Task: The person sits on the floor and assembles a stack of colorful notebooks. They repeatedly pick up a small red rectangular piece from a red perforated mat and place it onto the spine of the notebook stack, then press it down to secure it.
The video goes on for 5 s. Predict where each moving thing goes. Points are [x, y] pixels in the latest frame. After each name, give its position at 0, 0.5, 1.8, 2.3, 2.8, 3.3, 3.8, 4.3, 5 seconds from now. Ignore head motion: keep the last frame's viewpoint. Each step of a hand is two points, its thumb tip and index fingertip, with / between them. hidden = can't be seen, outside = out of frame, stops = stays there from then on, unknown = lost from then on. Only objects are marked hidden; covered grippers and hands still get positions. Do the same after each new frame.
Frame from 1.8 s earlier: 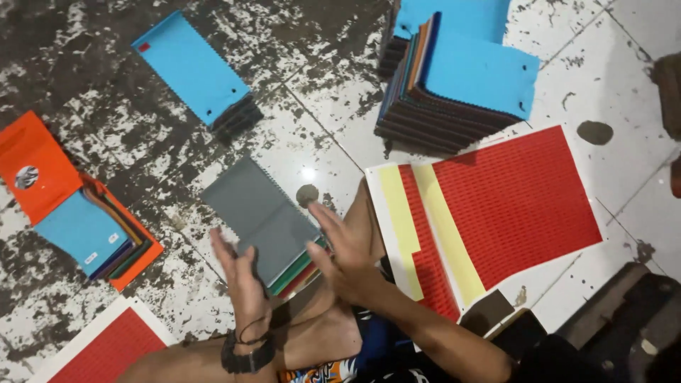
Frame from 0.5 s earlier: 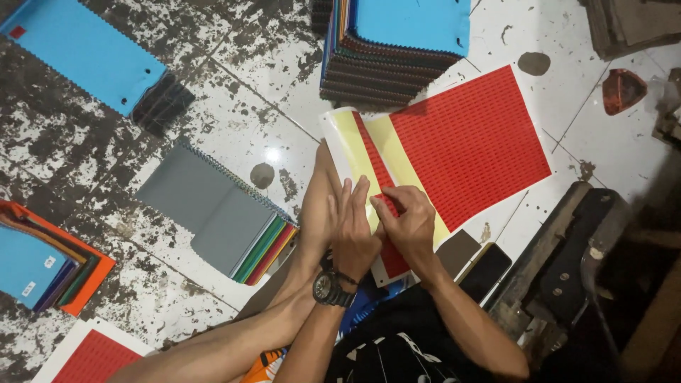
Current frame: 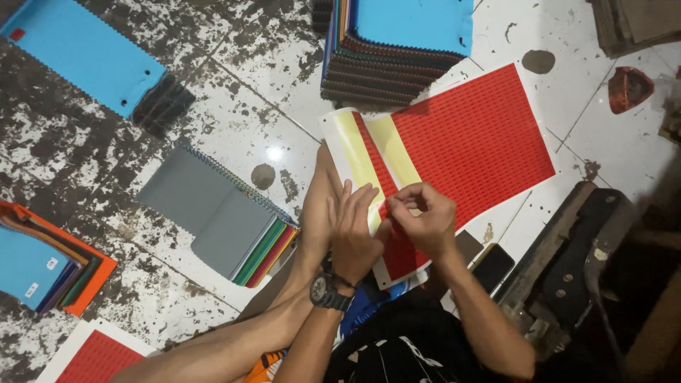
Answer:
left hand: [394, 216]/[378, 188] [397, 226]/[399, 217] [391, 230]/[372, 181] [375, 218]/[351, 182] [380, 224]/[360, 184] [382, 228]/[358, 187] [385, 227]/[355, 187] [386, 227]/[362, 176] [384, 226]/[353, 184]
right hand: [388, 202]/[398, 196] [401, 223]/[394, 208] [392, 229]/[386, 200] [378, 217]/[390, 203] [379, 215]/[384, 214] [378, 215]/[384, 213] [387, 218]/[390, 205] [394, 225]/[382, 210] [382, 222]/[387, 218]

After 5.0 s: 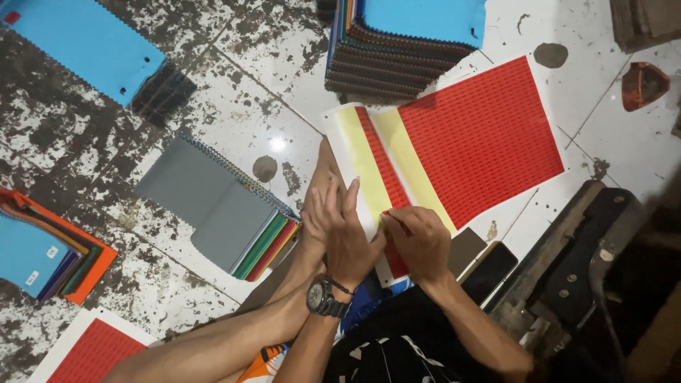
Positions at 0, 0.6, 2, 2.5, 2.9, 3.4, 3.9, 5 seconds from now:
grey and multicolour fabric swatch book: [218, 207] [218, 207] [218, 207] [236, 204] [240, 201] [238, 199] [235, 206] [232, 204]
small red label: hidden hidden [137, 211] [150, 187] [156, 184] [149, 186] hidden hidden
left hand: [386, 221]/[355, 178] [377, 221]/[341, 181] [83, 230]/[135, 205] [164, 200]/[136, 195] [155, 210]/[151, 196] [162, 208]/[156, 191] [114, 231]/[73, 211] [147, 208]/[139, 198]
right hand: [384, 217]/[390, 213] [400, 210]/[394, 203] [155, 204]/[159, 203] [160, 182]/[163, 185] [168, 179]/[174, 179] [175, 168]/[156, 163] [172, 179]/[169, 180] [163, 181]/[170, 182]

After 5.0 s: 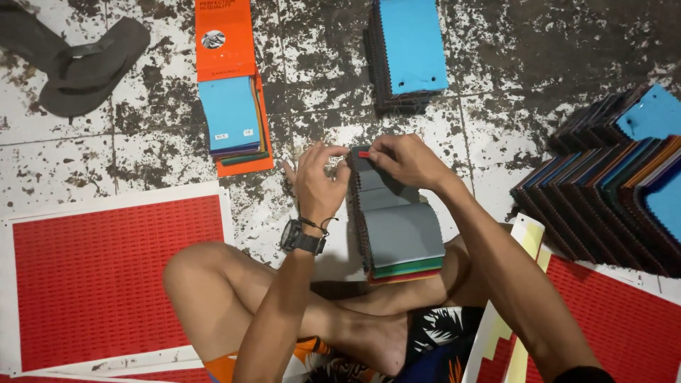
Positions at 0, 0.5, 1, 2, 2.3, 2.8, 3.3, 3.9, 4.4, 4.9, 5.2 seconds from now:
left hand: [343, 163]/[346, 153] [343, 170]/[358, 160] [341, 169]/[355, 154] [344, 163]/[344, 127] [339, 160]/[340, 135] [331, 165]/[352, 158] [339, 168]/[357, 158] [321, 174]/[333, 156] [338, 192]/[353, 192] [337, 165]/[338, 140] [343, 164]/[345, 140]
right hand: [372, 158]/[372, 161] [369, 158]/[372, 159] [378, 148]/[382, 146] [376, 162]/[373, 164] [375, 159]/[372, 159] [372, 158]/[373, 159] [380, 153]/[376, 133] [375, 157]/[380, 162] [387, 178]/[386, 175] [371, 173]/[368, 168] [372, 174]/[371, 172]

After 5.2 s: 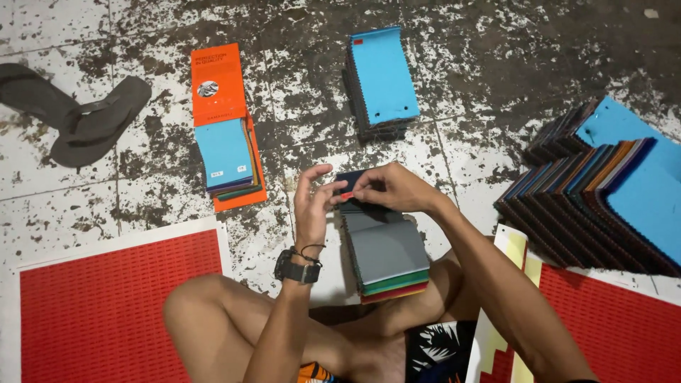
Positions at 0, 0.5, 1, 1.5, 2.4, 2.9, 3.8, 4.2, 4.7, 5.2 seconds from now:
partly peeled red sticker sheet: [580, 329] [580, 329] [580, 329] [580, 329] [580, 329] [580, 329] [580, 329] [580, 329] [580, 329] [591, 350]
small red label: [347, 196] [344, 195] [345, 181] [348, 180] hidden hidden hidden hidden hidden hidden
left hand: [328, 190]/[329, 169] [331, 190]/[332, 169] [329, 193]/[322, 179] [345, 184]/[326, 171] [331, 183]/[342, 175] [330, 186]/[342, 179] [363, 228]/[332, 197] [366, 253]/[343, 222] [365, 250]/[339, 213] [395, 247]/[390, 223]
right hand: [356, 198]/[355, 196] [357, 196]/[356, 197] [356, 182]/[356, 184] [355, 183]/[358, 185] [374, 201]/[377, 194] [370, 187]/[358, 167] [384, 288]/[388, 263] [407, 242]/[413, 218] [427, 248]/[439, 214] [526, 369]/[521, 354]

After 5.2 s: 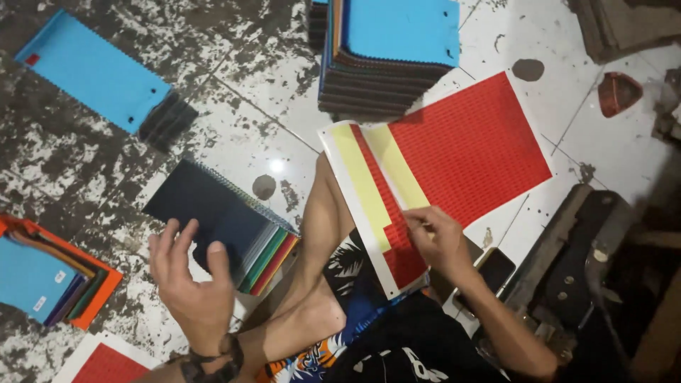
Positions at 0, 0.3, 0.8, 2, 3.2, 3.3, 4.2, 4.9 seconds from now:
left hand: [213, 244]/[195, 225] [378, 254]/[381, 220] [383, 251]/[382, 211] [383, 249]/[380, 210] [381, 250]/[378, 212] [382, 249]/[379, 212] [394, 252]/[394, 251] [384, 251]/[367, 212]
right hand: [412, 224]/[404, 216] [382, 229]/[390, 220] [381, 230]/[392, 223] [391, 237]/[390, 224] [382, 234]/[391, 227] [383, 233]/[391, 225] [408, 260]/[394, 252] [383, 239]/[391, 233]

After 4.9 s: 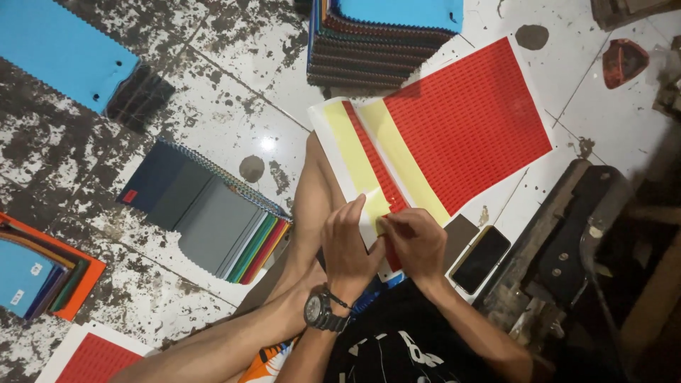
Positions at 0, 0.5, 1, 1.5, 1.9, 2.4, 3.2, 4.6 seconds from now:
left hand: [382, 234]/[364, 195] [386, 236]/[361, 193] [385, 236]/[361, 188] [389, 237]/[357, 198] [394, 225]/[370, 193] [385, 230]/[359, 192] [404, 241]/[391, 197] [392, 233]/[377, 196]
right hand: [380, 222]/[388, 215] [383, 220]/[388, 213] [407, 230]/[396, 226] [395, 225]/[396, 216] [380, 218]/[392, 210] [399, 227]/[401, 225] [400, 239]/[391, 220] [392, 225]/[401, 216]

